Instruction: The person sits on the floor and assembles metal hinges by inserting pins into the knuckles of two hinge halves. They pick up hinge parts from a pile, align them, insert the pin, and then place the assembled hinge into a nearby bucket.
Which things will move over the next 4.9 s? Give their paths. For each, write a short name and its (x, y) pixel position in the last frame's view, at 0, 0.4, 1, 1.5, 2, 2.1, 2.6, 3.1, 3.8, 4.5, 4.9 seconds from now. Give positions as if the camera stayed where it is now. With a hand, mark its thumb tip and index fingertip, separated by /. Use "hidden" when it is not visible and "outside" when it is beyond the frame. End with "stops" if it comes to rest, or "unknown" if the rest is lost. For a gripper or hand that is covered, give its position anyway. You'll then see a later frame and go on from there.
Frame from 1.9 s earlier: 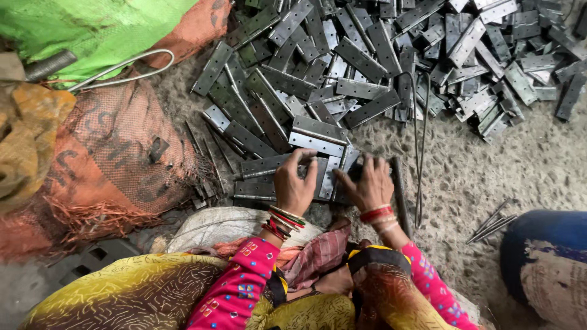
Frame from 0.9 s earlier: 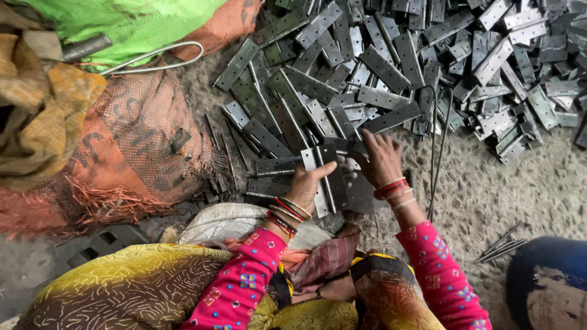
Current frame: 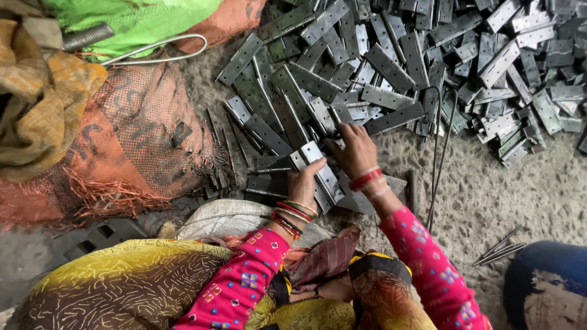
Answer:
steel hinge: (323, 117) (321, 117) (340, 147) (359, 177) (386, 166) (448, 155) (365, 176) (353, 191) hidden hidden hidden
left hand: (322, 162)/(320, 158) (315, 159)/(311, 160) (322, 158)/(316, 162) (340, 167)/(331, 159) (333, 167)/(328, 166) (329, 167)/(331, 167) (341, 173)/(333, 174) (341, 178)/(338, 174) (328, 165)/(332, 161) (325, 163)/(324, 159) (325, 170)/(324, 164)
right hand: (331, 141)/(341, 129) (322, 137)/(339, 123) (350, 152)/(346, 142) (354, 186)/(345, 171) (394, 183)/(390, 170) (431, 180)/(437, 167) (365, 198)/(376, 188) (378, 193)/(370, 189) (348, 143)/(365, 130) (342, 181)/(347, 168) (354, 146)/(366, 137)

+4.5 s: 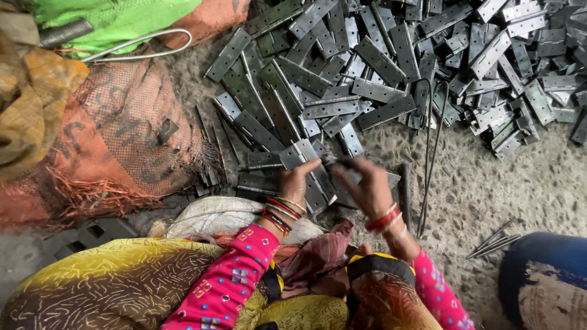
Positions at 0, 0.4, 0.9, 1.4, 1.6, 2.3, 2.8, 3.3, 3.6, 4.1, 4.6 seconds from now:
thick steel rod: (405, 194) (405, 194) (405, 194) (405, 194) (405, 194) (404, 198) outside (514, 215) (380, 198) (374, 196) (374, 191)
stack of steel hinges: (308, 175) (310, 176) (308, 175) (313, 177) (320, 181) (376, 185) (378, 186) (376, 188) (376, 183) (377, 186) (380, 186)
steel hinge: (349, 141) (349, 144) (400, 166) (381, 179) (356, 184) hidden hidden hidden hidden hidden hidden
left hand: (317, 160)/(316, 155) (318, 166)/(316, 160) (316, 165)/(314, 160) (324, 165)/(322, 163) (330, 168)/(328, 161) (383, 192)/(381, 168) (378, 195)/(381, 171) (378, 196)/(380, 173) (380, 196)/(378, 172) (380, 196)/(381, 173) (381, 196)/(384, 174)
right hand: (334, 177)/(339, 164) (346, 143)/(357, 133) (395, 189)/(402, 175) (380, 189)/(386, 189) (374, 186)/(372, 176) (396, 222)/(410, 222) (533, 254)/(516, 244) (479, 252)/(475, 233) (395, 228)/(399, 218) (388, 231)/(394, 216) (392, 231)/(399, 213)

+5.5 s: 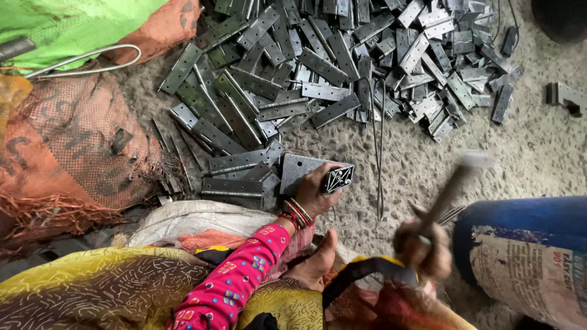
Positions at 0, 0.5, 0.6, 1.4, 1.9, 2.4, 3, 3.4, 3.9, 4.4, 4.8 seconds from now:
thick steel rod: (447, 197) (384, 181) (348, 179) (369, 179) (364, 166) stops
stack of steel hinges: (338, 179) (338, 179) (336, 181) (340, 181) (335, 180) (478, 203) outside hidden hidden hidden hidden
stack of steel hinges: hidden hidden hidden hidden hidden hidden hidden hidden (238, 134) (187, 120) (186, 126)
flat steel anvil plate: (298, 172) (298, 172) (298, 172) (298, 172) (298, 172) (334, 158) (314, 163) stops
steel hinge: hidden hidden hidden hidden hidden hidden hidden hidden hidden (249, 149) (269, 104)
left hand: (341, 188)/(339, 167) (341, 187)/(339, 167) (342, 186)/(339, 167) (343, 187)/(341, 167) (340, 177)/(344, 179) (337, 163)/(340, 157) (271, 156)/(266, 132) (268, 177)/(260, 159) (241, 135)/(230, 132) (136, 111)/(160, 87) (154, 102)/(176, 92)
right hand: (370, 222)/(380, 200) (386, 221)/(390, 208) (368, 215)/(372, 203) (375, 207)/(382, 202) (342, 207)/(337, 195) (482, 232)/(461, 219) outside (519, 159)/(503, 154) (293, 171)/(297, 162) (247, 184)/(238, 174) (271, 104)/(274, 104)

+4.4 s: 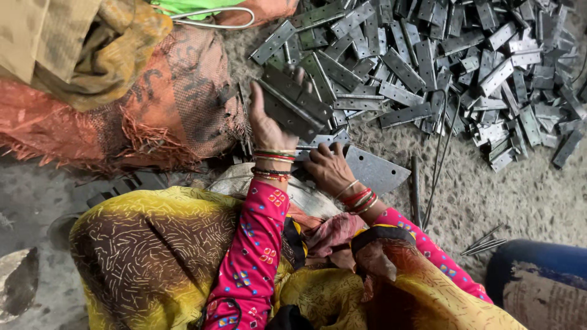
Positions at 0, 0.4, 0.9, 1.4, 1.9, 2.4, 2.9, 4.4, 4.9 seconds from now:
stack of steel hinges: (293, 103) (292, 109) (299, 114) (294, 112) (307, 122) (296, 121) (291, 121) (281, 107) (290, 115)
steel hinge: (323, 143) (369, 107) hidden hidden hidden hidden hidden hidden hidden
left hand: (254, 84)/(278, 67) (274, 80)/(291, 75) (295, 93)/(301, 86) (292, 91)/(298, 84) (307, 98)/(317, 95) (294, 94)/(300, 93) (286, 95)/(290, 93) (279, 89)/(285, 80) (288, 99)/(294, 92)
right hand: (311, 175)/(306, 164) (370, 107)/(373, 108) (315, 156)/(324, 144) (342, 137)/(349, 136) (338, 155)/(341, 139) (337, 154)/(333, 147) (365, 173)/(370, 151) (293, 128)/(293, 114) (385, 171)/(393, 157)

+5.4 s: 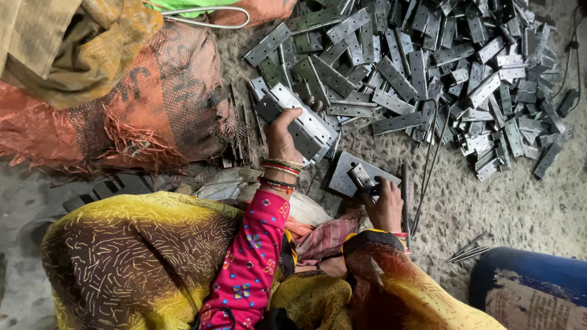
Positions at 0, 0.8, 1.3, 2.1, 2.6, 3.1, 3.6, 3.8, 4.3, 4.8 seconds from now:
thick steel rod: (405, 197) (405, 197) (405, 197) (405, 197) (405, 197) (405, 197) (405, 197) (408, 189) (392, 195) (533, 209)
stack of steel hinges: (297, 123) (302, 124) (304, 118) (292, 117) (297, 124) (336, 154) (349, 170) (361, 173) (385, 185) (386, 185)
steel hinge: (363, 179) (374, 127) (308, 115) hidden hidden hidden hidden hidden hidden hidden
left hand: (295, 110)/(299, 106) (291, 102)/(302, 97) (282, 99)/(308, 88) (287, 105)/(294, 84) (285, 105)/(296, 98) (339, 144)/(343, 143) (359, 161)/(365, 161) (376, 168)/(373, 155) (392, 196)/(392, 173) (390, 196)/(390, 173)
right hand: (364, 193)/(376, 183) (384, 126)/(391, 121) (299, 152)/(296, 128) (294, 175)/(297, 145) (358, 147)/(358, 142) (372, 168)/(376, 156) (375, 194)/(371, 191) (392, 204)/(399, 198) (388, 223)/(399, 223) (488, 246)/(477, 237)

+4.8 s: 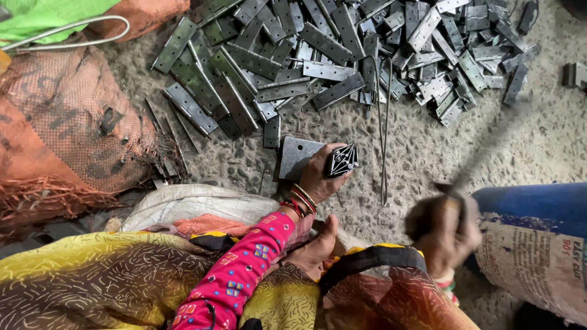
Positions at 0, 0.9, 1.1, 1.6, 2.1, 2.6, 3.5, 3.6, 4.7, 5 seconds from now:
thick steel rod: (482, 151) (341, 168) (391, 154) (378, 151) (371, 159) (378, 159) (371, 175) (368, 173) (407, 205) (407, 205)
stack of steel hinges: (341, 159) (347, 164) (349, 162) (345, 164) (348, 164) (347, 166) (345, 162) (330, 155) outside outside
left hand: (349, 170)/(342, 146) (354, 173)/(349, 149) (356, 174)/(350, 148) (353, 173)/(346, 150) (355, 174)/(348, 150) (356, 176)/(350, 152) (355, 173)/(346, 152) (348, 164)/(340, 151) (336, 142)/(350, 137) (303, 127)/(313, 127)
right hand: (445, 201)/(435, 194) (362, 202)/(365, 186) (397, 207)/(402, 190) (389, 201)/(387, 191) (387, 204)/(388, 194) (393, 197)/(392, 188) (381, 198)/(388, 192) (381, 194)/(389, 184) outside outside

